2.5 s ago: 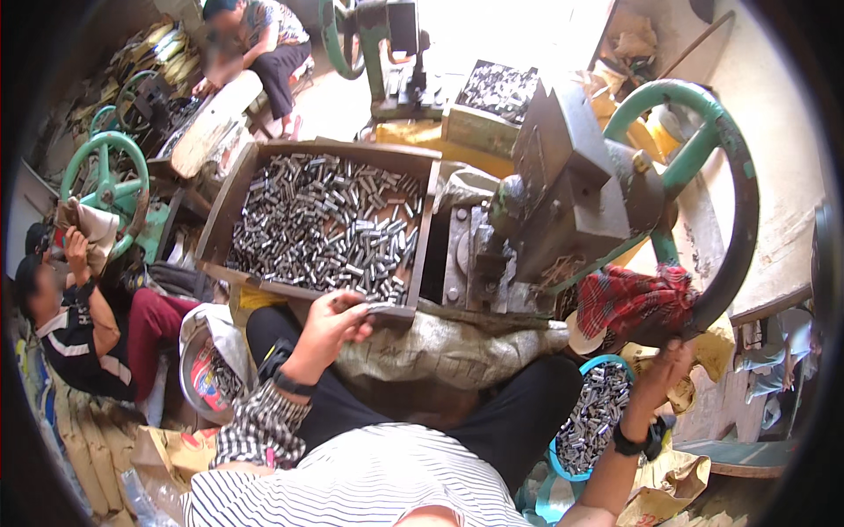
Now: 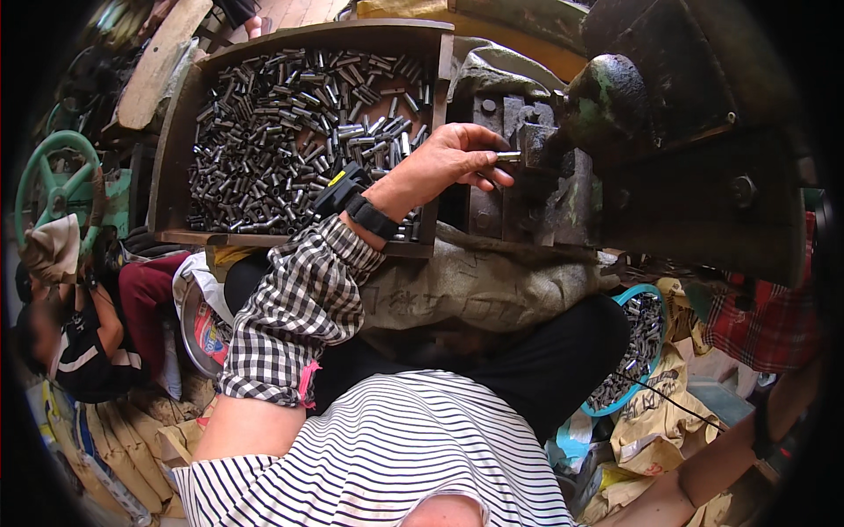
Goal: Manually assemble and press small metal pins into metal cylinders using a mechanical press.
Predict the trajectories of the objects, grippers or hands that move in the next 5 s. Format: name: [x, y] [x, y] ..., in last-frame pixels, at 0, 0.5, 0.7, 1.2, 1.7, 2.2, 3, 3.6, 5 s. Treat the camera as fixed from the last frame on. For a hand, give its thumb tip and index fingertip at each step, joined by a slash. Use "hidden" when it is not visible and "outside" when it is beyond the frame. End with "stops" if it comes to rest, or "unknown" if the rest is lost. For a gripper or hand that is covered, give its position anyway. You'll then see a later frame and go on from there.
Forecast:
green press handwheel with red cloth: hidden [782, 280] [773, 282] [722, 292] stops
small metal cylinder: [508, 155] [515, 153] [474, 165] hidden hidden hidden hidden hidden hidden
small metal cylinder: hidden hidden hidden hidden hidden [412, 185] [421, 189] [417, 193] [415, 205]
left hand: [498, 152]/[505, 143] [514, 151]/[512, 146] [454, 149]/[451, 129] [362, 207]/[349, 190] [358, 202]/[353, 191] [373, 192]/[359, 188] [391, 216]/[394, 209] [385, 192]/[385, 176] [405, 203]/[409, 185]

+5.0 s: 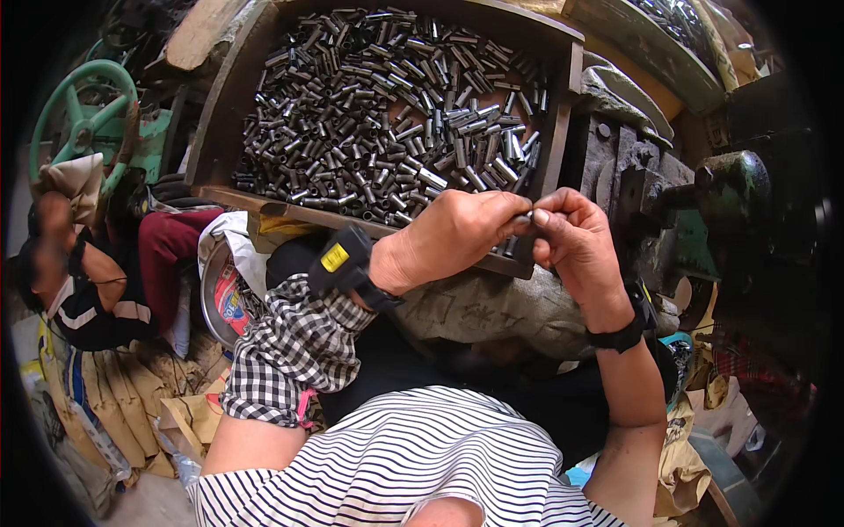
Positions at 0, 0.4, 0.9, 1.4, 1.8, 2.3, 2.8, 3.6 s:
small metal cylinder: [525, 219] [453, 145] hidden hidden hidden hidden hidden hidden
small metal cylinder: hidden hidden [524, 176] [535, 255] [499, 300] [489, 333] [508, 377] [566, 374]
left hand: [516, 214]/[524, 195] [448, 152]/[468, 135] [475, 198]/[487, 190] [486, 198]/[485, 184] [474, 273]/[489, 270] [471, 316]/[478, 314] [491, 359]/[494, 363] [565, 367]/[565, 359]
right hand: [543, 210]/[545, 205] [517, 140]/[529, 139] [538, 177]/[542, 175] [536, 264]/[541, 254] [524, 306]/[512, 298] [514, 343]/[503, 333] [524, 388]/[523, 376] [586, 375]/[583, 370]

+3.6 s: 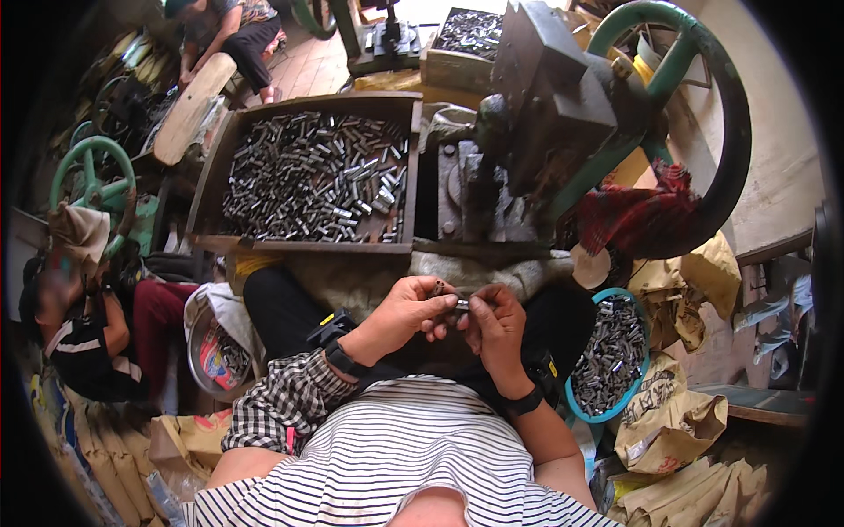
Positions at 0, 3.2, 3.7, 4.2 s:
green press handwheel with red cloth: [673, 132] hidden [718, 179] [607, 133]
small metal cylinder: [462, 304] [466, 176] [461, 177] hidden
left hand: [454, 295]/[457, 295] [465, 175]/[467, 175] [460, 179]/[455, 169] [361, 223]/[362, 213]

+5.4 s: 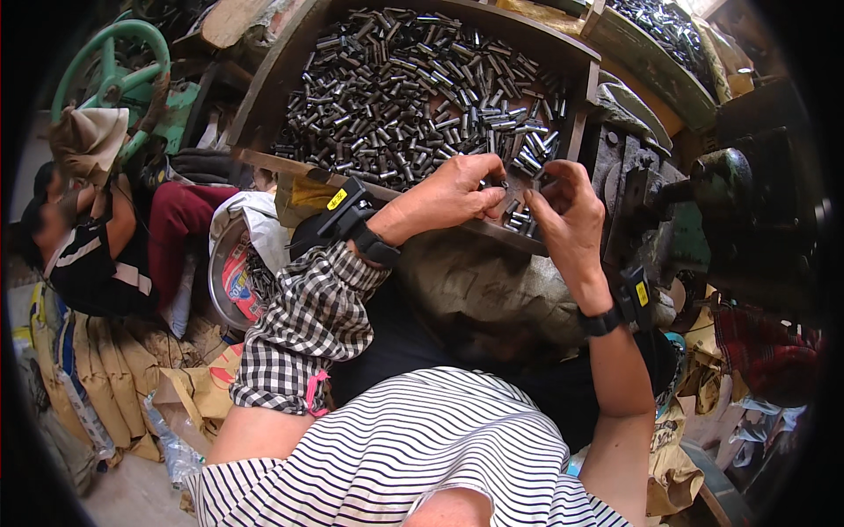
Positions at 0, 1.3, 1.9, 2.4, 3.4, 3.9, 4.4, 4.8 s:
small metal cylinder: hidden [512, 245] [443, 168] hidden hidden hidden hidden hidden
small metal cylinder: hidden hidden hidden hidden hidden [531, 184] [492, 328] [491, 351]
left hand: [502, 193]/[502, 186] [502, 253]/[508, 241] [442, 173]/[452, 162] [468, 186]/[466, 176] [498, 189]/[497, 185] [508, 185]/[499, 173] [469, 318]/[485, 314] [470, 346]/[483, 335]
right hand: [531, 191]/[545, 170] [538, 245]/[535, 248] [505, 162]/[513, 163] [505, 175]/[511, 169] [526, 190]/[534, 184] [539, 193]/[535, 188] [510, 321]/[506, 311] [516, 354]/[513, 346]

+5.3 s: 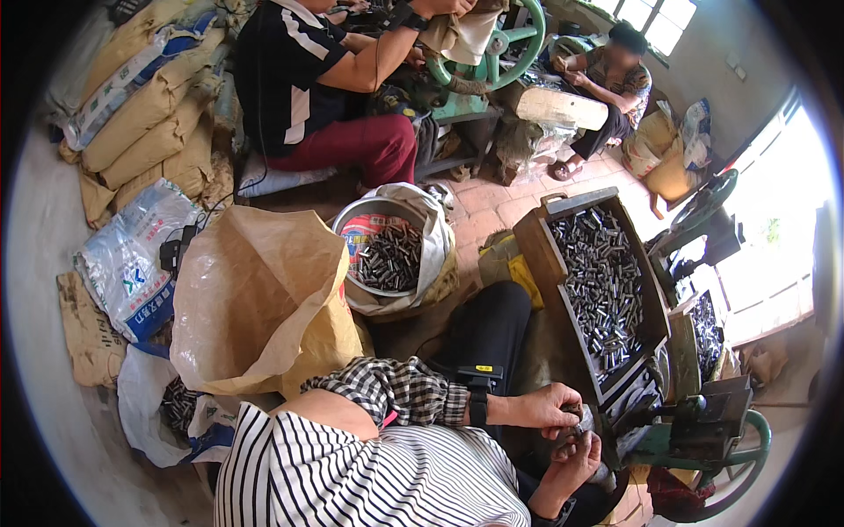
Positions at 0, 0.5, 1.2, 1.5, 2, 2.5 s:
small metal cylinder: [575, 433] [572, 427] [564, 432] [565, 427] [554, 422] [556, 437]
left hand: [579, 420]/[579, 420] [562, 429]/[576, 419] [553, 438]/[574, 432] [556, 433]/[570, 425] [550, 428]/[552, 424] [557, 433]/[557, 432]
right hand: [592, 432]/[586, 434] [581, 432]/[576, 434] [572, 434]/[567, 435] [568, 429]/[565, 431] [563, 421]/[559, 427] [566, 435]/[566, 437]

